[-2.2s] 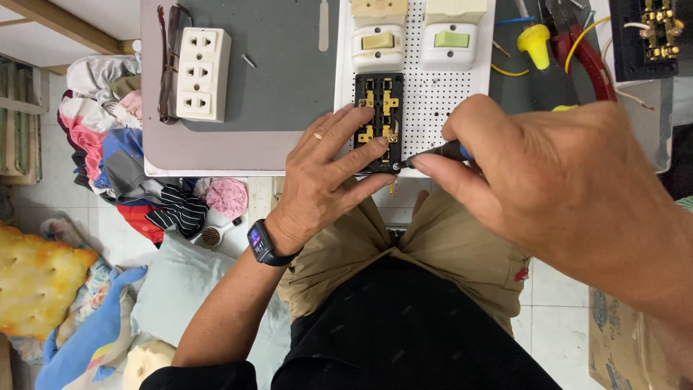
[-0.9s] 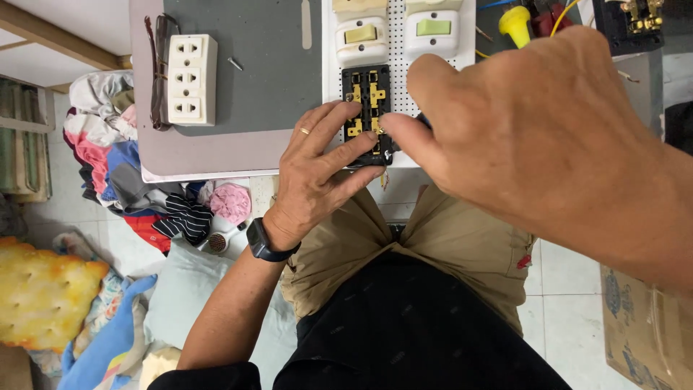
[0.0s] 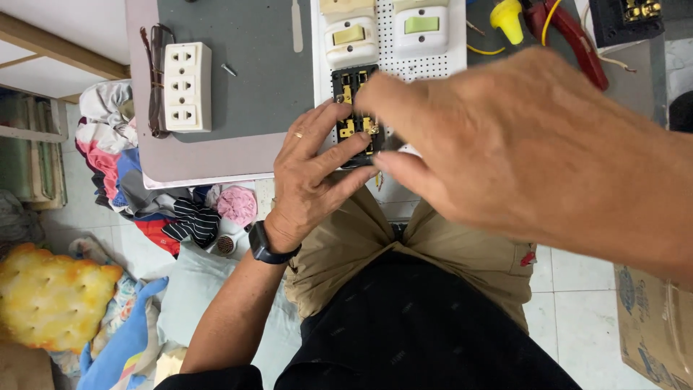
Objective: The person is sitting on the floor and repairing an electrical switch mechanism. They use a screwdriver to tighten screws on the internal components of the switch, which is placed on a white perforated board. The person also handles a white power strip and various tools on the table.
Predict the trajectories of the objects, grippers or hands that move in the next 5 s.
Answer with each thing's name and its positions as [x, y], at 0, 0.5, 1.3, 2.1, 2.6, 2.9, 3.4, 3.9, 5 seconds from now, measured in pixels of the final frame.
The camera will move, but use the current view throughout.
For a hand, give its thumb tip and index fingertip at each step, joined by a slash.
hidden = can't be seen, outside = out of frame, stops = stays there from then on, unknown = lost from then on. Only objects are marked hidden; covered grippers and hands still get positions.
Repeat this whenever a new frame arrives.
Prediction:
dark precision screwdriver with blue cap: [392, 142] [404, 140] [394, 87] [388, 100] [385, 107] [387, 114] [399, 117] hidden [371, 147]
left hand: [376, 168]/[366, 135] [384, 160]/[369, 117] [357, 176]/[378, 124] [352, 168]/[347, 138] [352, 172]/[386, 130] [347, 172]/[375, 135] [360, 176]/[378, 138] [368, 176]/[357, 139] [392, 165]/[388, 135]
right hand: [391, 151]/[402, 114] [415, 143]/[405, 131] [397, 98]/[386, 86] [382, 126]/[388, 124] [390, 117]/[404, 131] [377, 127]/[378, 117] [397, 122]/[398, 125] [388, 127]/[408, 124] [379, 161]/[409, 128]

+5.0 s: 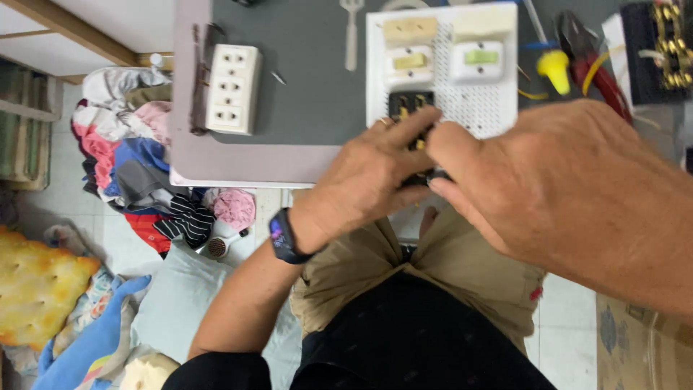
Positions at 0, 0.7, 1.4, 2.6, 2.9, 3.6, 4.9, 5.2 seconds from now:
dark precision screwdriver with blue cap: [435, 175] [563, 181] [516, 156] [511, 132] [513, 130] [438, 55] [389, 51] [387, 40]
small silver screw: [278, 78] [278, 78] hidden [390, 79] [388, 78] [386, 83] [380, 89] [376, 88]
left hand: [439, 193]/[440, 164] [381, 169]/[397, 123] [294, 47]/[293, 73] [393, 86]/[384, 85] [391, 66]/[388, 81] [384, 120]/[380, 87] [394, 150]/[378, 94] [392, 158]/[365, 74]
right hand: [439, 189]/[479, 163] [597, 191]/[580, 179] [557, 143]/[543, 144] [550, 121]/[537, 124] [562, 114]/[546, 122] [444, 26]/[460, 17] [371, 18]/[409, 21] [373, 18]/[402, 11]

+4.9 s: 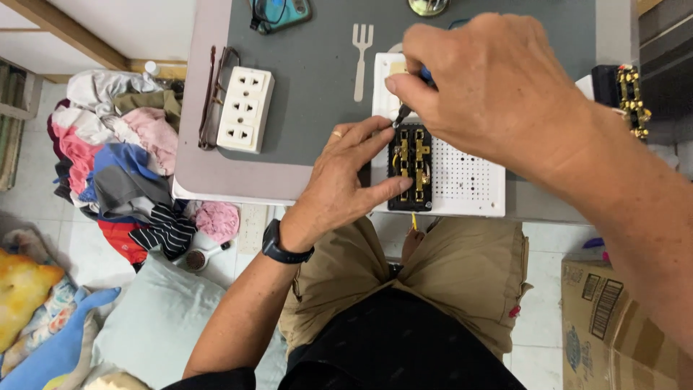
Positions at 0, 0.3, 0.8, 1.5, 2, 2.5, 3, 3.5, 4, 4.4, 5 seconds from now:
dark precision screwdriver with blue cap: [412, 97] [412, 89] [426, 93] [421, 98] [413, 101] [414, 102] [419, 101] [415, 95] [422, 91] [414, 104] [427, 107]
left hand: [408, 184]/[393, 131] [405, 190]/[384, 113] [416, 222]/[380, 119] [412, 212]/[386, 112] [410, 213]/[386, 112] [409, 214]/[386, 110] [410, 214]/[386, 115] [412, 213]/[387, 115] [412, 215]/[386, 114] [412, 214]/[387, 116] [411, 214]/[400, 121]
right hand: [399, 69]/[432, 74] [401, 69]/[427, 66] [412, 69]/[462, 68] [416, 80]/[448, 86] [405, 75]/[453, 76] [418, 87]/[436, 79] [412, 75]/[483, 87] [409, 74]/[435, 69] [428, 73]/[432, 62] [416, 89]/[450, 84] [432, 110]/[421, 80]

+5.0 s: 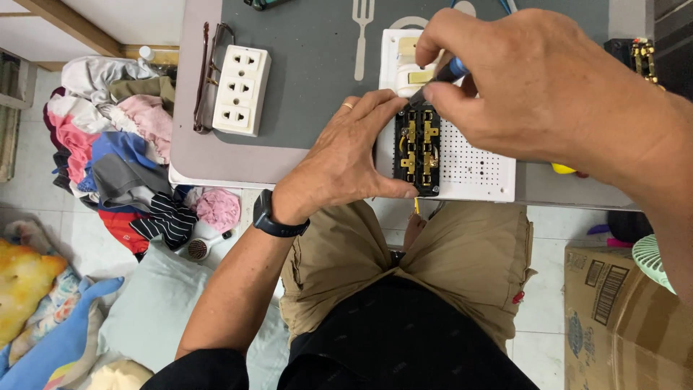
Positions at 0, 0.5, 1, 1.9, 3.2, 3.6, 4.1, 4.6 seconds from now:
dark precision screwdriver with blue cap: [435, 81] [435, 80] [433, 79] [429, 77] [559, 155] [498, 174] [505, 217] [475, 190]
small silver screw: [404, 108] hidden hidden hidden hidden [407, 163] [401, 159] [399, 165]
left hand: [416, 196]/[405, 99] [418, 199]/[412, 97] [422, 195]/[416, 97] [420, 192]/[407, 89] [382, 113]/[386, 122] [409, 162]/[404, 169] [402, 157]/[396, 164] [399, 160]/[395, 169]
right hand: [440, 84]/[429, 53] [427, 87]/[444, 65] [397, 88]/[462, 73] [433, 84]/[419, 47] [519, 154]/[503, 152] [466, 159]/[460, 169] [463, 201]/[463, 215] [460, 187]/[454, 160]

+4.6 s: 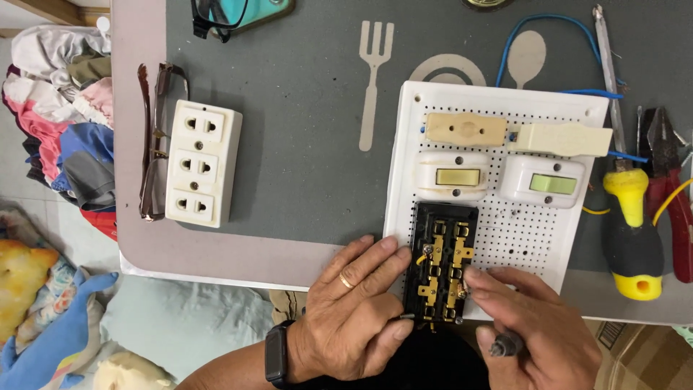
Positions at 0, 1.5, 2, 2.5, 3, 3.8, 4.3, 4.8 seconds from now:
dark precision screwdriver with blue cap: [506, 344] [506, 338] [536, 275] [526, 312] [497, 349] [481, 322] [463, 244] [460, 249]
small silver screw: [406, 316] [429, 219] [428, 221] [423, 227] [423, 222] [421, 226] [421, 217] [415, 220]
left hand: [406, 324]/[400, 308] [423, 237]/[439, 200] [418, 246]/[425, 216] [413, 255]/[422, 226] [411, 257]/[423, 224] [409, 255]/[423, 232] [408, 258]/[417, 224] [403, 261]/[413, 224]
right hand: [485, 329]/[480, 287] [490, 328]/[489, 292] [564, 314]/[561, 281] [531, 301]/[542, 311] [460, 333]/[500, 362] [492, 345]/[471, 290] [438, 239]/[515, 220] [487, 249]/[463, 196]

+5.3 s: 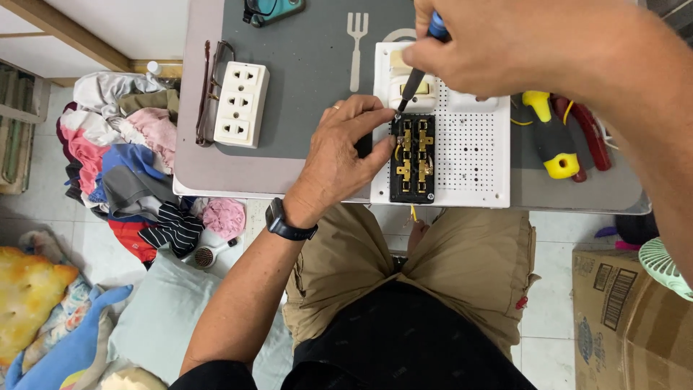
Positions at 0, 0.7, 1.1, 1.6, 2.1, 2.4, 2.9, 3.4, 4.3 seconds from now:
dark precision screwdriver with blue cap: [417, 74] [412, 83] [411, 94] [408, 112] [426, 101] [424, 100] [425, 102] [425, 98] hidden
left hand: [392, 139]/[395, 115] [369, 176]/[374, 147] [394, 221]/[390, 192] [405, 208]/[392, 189] [385, 205]/[385, 195] [378, 207]/[383, 197] stops
right hand: [408, 52]/[438, 52] [446, 95]/[465, 100] [409, 80]/[449, 65] [444, 94]/[440, 94] [446, 106]/[455, 83] [437, 105]/[446, 76] [436, 107]/[467, 77] [427, 100]/[456, 81] [451, 86]/[463, 108]

